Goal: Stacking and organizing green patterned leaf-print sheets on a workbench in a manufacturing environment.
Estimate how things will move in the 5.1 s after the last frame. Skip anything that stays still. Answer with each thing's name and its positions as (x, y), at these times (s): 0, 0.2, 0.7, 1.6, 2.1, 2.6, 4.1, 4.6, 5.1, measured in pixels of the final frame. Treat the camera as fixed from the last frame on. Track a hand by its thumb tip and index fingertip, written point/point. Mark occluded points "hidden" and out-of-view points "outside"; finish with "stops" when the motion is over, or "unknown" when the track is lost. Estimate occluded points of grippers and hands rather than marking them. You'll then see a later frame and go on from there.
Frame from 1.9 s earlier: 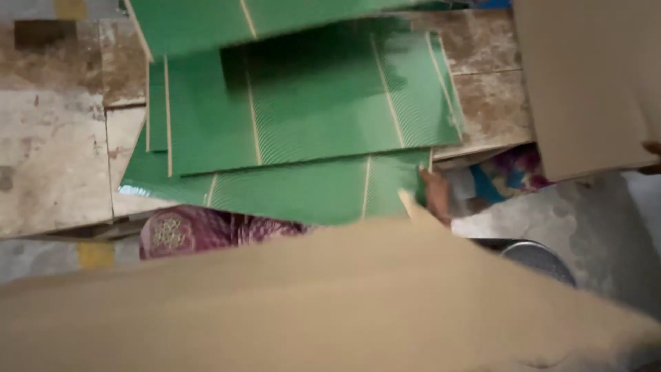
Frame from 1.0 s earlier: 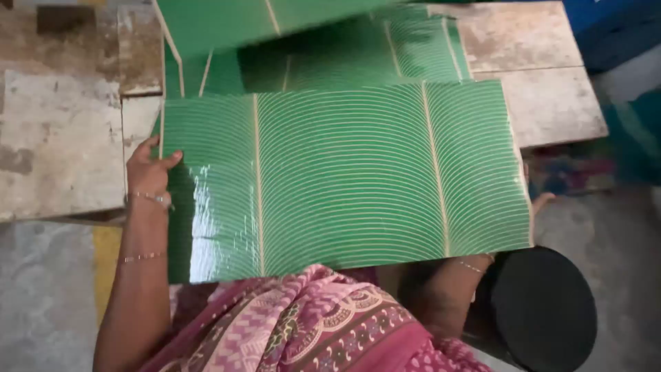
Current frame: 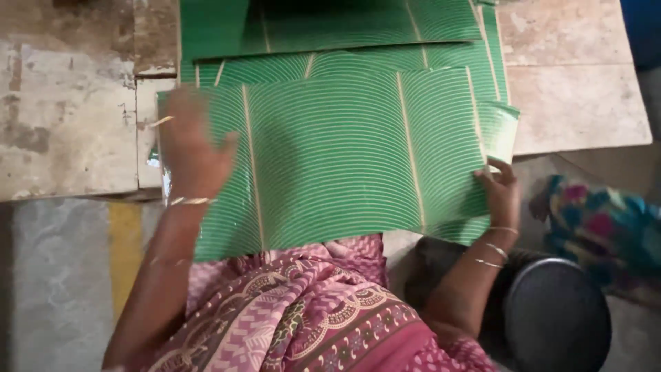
green leaf-print sheet: (330, 163) (319, 166) (316, 147) (304, 189) (304, 200) hidden hidden hidden hidden
stack of green leaf-print sheets: (346, 64) (346, 64) (346, 64) (346, 64) (293, 135) (286, 94) (431, 166) (499, 86) (499, 86)
stack of green leaf-print sheets: hidden hidden hidden hidden hidden hidden (289, 18) (290, 52) (325, 47)
left hand: (236, 141)/(206, 99) (318, 106)/(322, 63) (341, 101)/(319, 51) (230, 112)/(196, 88) (169, 157)/(155, 158) (112, 30)/(112, 45) (213, 59)/(232, 57) (254, 81)/(264, 78) (270, 99)/(282, 97)
right hand: (481, 172)/(492, 163) (461, 163)/(497, 151) (385, 219)/(411, 196) (433, 183)/(449, 136) (444, 58)/(484, 39) (487, 85)/(504, 79) (599, 176)/(584, 176) (590, 152)/(606, 139) (401, 135)/(437, 101)

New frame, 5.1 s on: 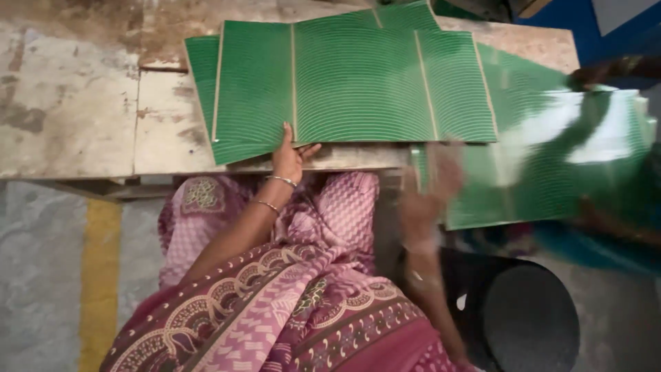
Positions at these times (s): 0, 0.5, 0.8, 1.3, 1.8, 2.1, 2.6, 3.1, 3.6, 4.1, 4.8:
stack of green leaf-print sheets: (346, 85) (334, 82) (343, 92) (341, 93) (337, 89) (345, 83) (349, 79) (354, 98) (351, 81) (347, 72) (352, 103)
left hand: (290, 124)/(300, 124) (303, 133)/(308, 135) (302, 142)/(306, 146) (309, 148)/(309, 150) (309, 149)/(311, 151) (313, 137)/(318, 143) (290, 160)/(240, 111) (279, 150)/(216, 104) (279, 148)/(232, 112) (279, 152)/(219, 106) (278, 156)/(245, 126)
right hand: (416, 169)/(450, 142) (347, 145)/(358, 123) (360, 135)/(382, 113) (367, 148)/(379, 132) (343, 134)/(353, 105) (352, 120)/(375, 89) (365, 125)/(381, 106) (386, 127)/(403, 115) (375, 118)/(396, 102) (379, 119)/(411, 103) (394, 123)/(425, 114)

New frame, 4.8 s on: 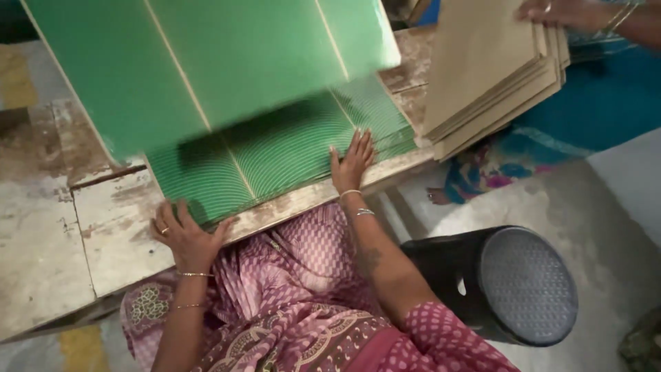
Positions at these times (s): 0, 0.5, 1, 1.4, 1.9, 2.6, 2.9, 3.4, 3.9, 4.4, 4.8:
stack of green leaf-print sheets: (284, 145) (268, 136) (288, 145) (278, 128) (284, 147) (280, 131) (274, 136) (273, 127) (279, 125) stops
left hand: (230, 220)/(187, 204) (231, 215)/(196, 201) (235, 220)/(195, 196) (237, 216)/(201, 201) (222, 215)/(167, 204) (234, 217)/(188, 200) (230, 217)/(168, 203) (229, 218)/(188, 203) (231, 216)/(205, 199) (223, 213)/(143, 199) (173, 209)/(145, 200)
right hand: (331, 148)/(356, 130) (323, 156)/(335, 137) (334, 149)/(359, 132) (324, 154)/(334, 131) (322, 153)/(348, 129) (332, 149)/(344, 138) (330, 149)/(353, 130) (342, 152)/(351, 136) (333, 150)/(349, 131) (343, 150)/(349, 138) (337, 145)/(361, 130)

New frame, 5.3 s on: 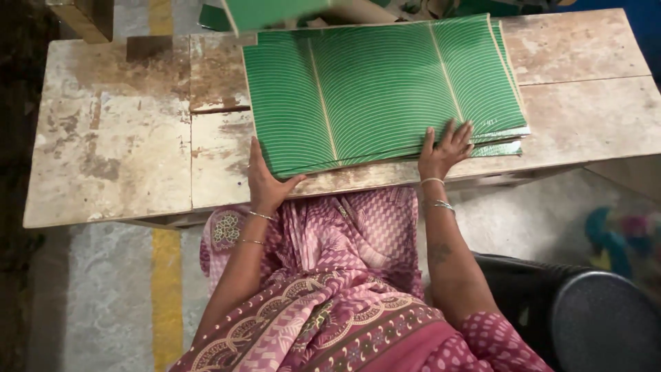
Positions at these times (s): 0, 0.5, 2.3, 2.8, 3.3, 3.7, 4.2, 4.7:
stack of green leaf-print sheets: (382, 95) (381, 88) (374, 101) (372, 114) (368, 87) (369, 89) (375, 82) (381, 106)
green leaf-print sheet: hidden hidden (369, 21) outside (389, 80) (391, 147) (389, 154) (389, 154)
left hand: (305, 177)/(252, 137) (304, 177)/(249, 137) (300, 163)/(258, 137) (308, 166)/(251, 137) (307, 157)/(260, 140) (306, 160)/(242, 138) (305, 165)/(237, 139) (302, 167)/(250, 143)
right hand: (430, 127)/(456, 116) (420, 131)/(443, 117) (351, 129)/(366, 107) outside unknown

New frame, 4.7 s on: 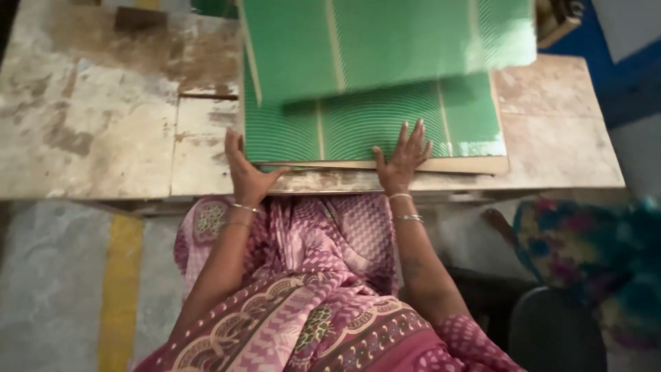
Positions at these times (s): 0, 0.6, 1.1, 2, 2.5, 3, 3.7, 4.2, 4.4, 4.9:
stack of green leaf-print sheets: (372, 116) (379, 102) (360, 109) (367, 107) (448, 119) (579, 145) (579, 145) (579, 145) (579, 145) hidden
green leaf-print sheet: hidden hidden hidden hidden hidden (413, 2) (416, 183) (365, 144) (333, 163) (345, 161)
left hand: (289, 166)/(238, 136) (286, 171)/(235, 133) (287, 176)/(229, 135) (264, 164)/(210, 139) (320, 146)/(323, 128) (331, 121)/(358, 95) (286, 238)/(317, 228) (294, 101)/(295, 75) (284, 111)/(281, 87) (324, 219)/(311, 164)
right hand: (375, 145)/(404, 122) (377, 150)/(394, 137) (385, 153)/(413, 131) (391, 171)/(425, 157) (359, 191)/(386, 168) (344, 192)/(375, 170) (436, 231)/(462, 228) (465, 197)/(487, 185) (422, 184)/(443, 168) (401, 164)/(433, 147)

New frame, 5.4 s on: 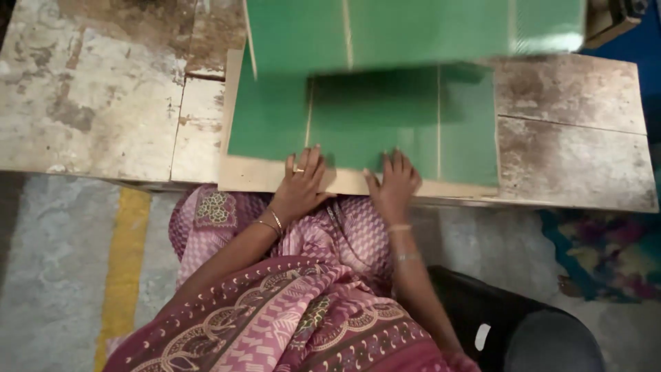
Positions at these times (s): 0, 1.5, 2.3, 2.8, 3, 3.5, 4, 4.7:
stack of green leaf-print sheets: (362, 122) (371, 111) (371, 114) (365, 132) (369, 113) (354, 114) (363, 111) (362, 99)
left hand: (337, 194)/(321, 153) (348, 181)/(343, 148) (346, 183)/(337, 150) (346, 185)/(344, 153) (345, 181)/(344, 147) (345, 180)/(342, 157) (346, 182)/(346, 149) (341, 180)/(340, 151)
right hand: (365, 167)/(386, 148) (367, 155)/(388, 132) (369, 156)/(392, 136) (415, 161)/(449, 163) (401, 156)/(435, 151) (385, 155)/(395, 144) (378, 155)/(402, 135) (380, 162)/(422, 147)

